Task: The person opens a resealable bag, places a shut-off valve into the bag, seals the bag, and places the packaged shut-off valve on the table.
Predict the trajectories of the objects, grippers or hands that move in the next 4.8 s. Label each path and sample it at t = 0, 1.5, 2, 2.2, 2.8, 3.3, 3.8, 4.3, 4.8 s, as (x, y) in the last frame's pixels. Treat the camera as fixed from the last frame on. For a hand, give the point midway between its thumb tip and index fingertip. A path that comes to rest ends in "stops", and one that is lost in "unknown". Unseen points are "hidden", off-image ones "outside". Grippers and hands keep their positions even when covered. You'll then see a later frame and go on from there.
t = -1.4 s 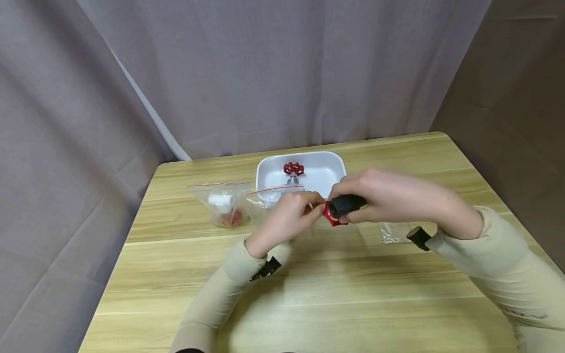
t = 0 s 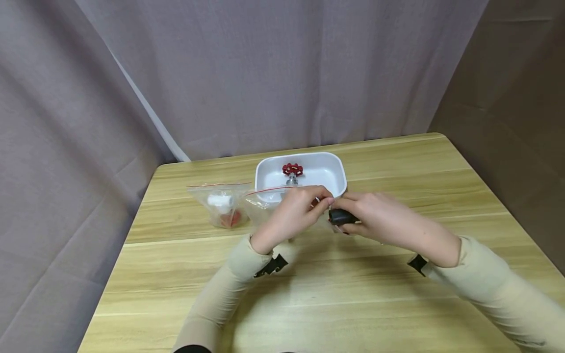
black valve with red handwheel: (341, 220) (335, 231) (338, 228) (338, 227) (338, 225) (339, 228) (344, 228) (351, 225) (343, 226)
small clear zip bag for the black valve: (332, 225) (337, 222) (341, 220) (342, 220) (341, 219) (342, 222) (347, 223) (352, 222) (345, 222)
left hand: (342, 201) (349, 202) (352, 200) (350, 198) (340, 209) (331, 210) (339, 217) (349, 235) (335, 222)
right hand: (345, 221) (354, 223) (367, 214) (368, 207) (367, 207) (367, 205) (371, 205) stops

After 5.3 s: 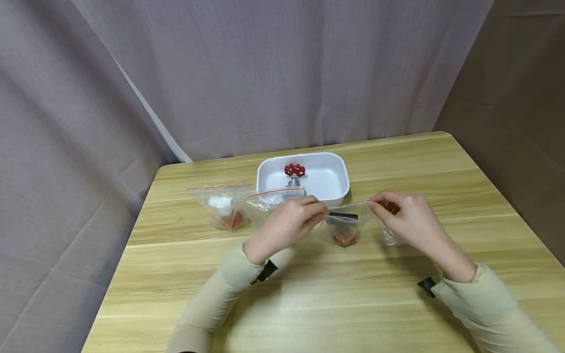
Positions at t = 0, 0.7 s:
right hand: (377, 204) (378, 225)

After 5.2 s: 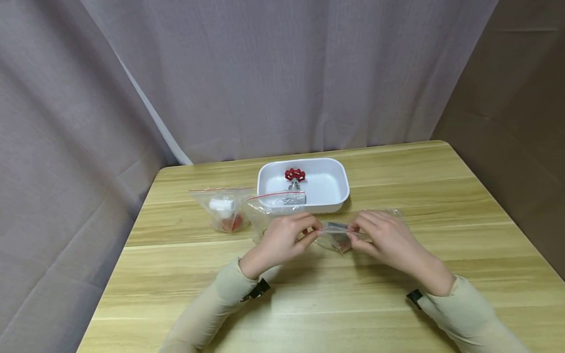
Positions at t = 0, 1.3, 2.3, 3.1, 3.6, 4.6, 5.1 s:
black valve with red handwheel: (340, 235) (342, 235) (326, 233) stops
small clear zip bag for the black valve: (337, 237) (340, 236) (321, 231) stops
left hand: (330, 231) (322, 229) (303, 221) (314, 213) (321, 208) (407, 237) (394, 245)
right hand: (358, 233) (378, 228) (355, 219) (360, 218) (357, 217) (409, 226) (405, 245)

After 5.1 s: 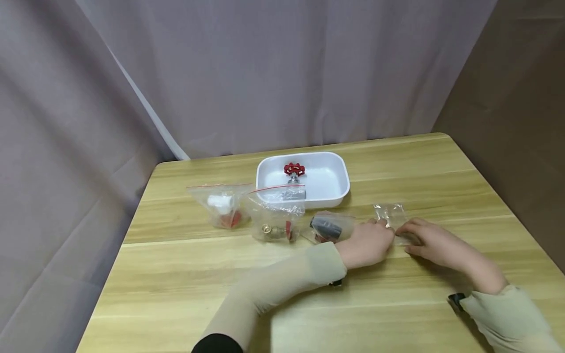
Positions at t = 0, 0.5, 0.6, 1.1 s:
left hand: (394, 240) (394, 241) (394, 241) (401, 213)
right hand: (406, 240) (406, 240) (406, 240) (414, 213)

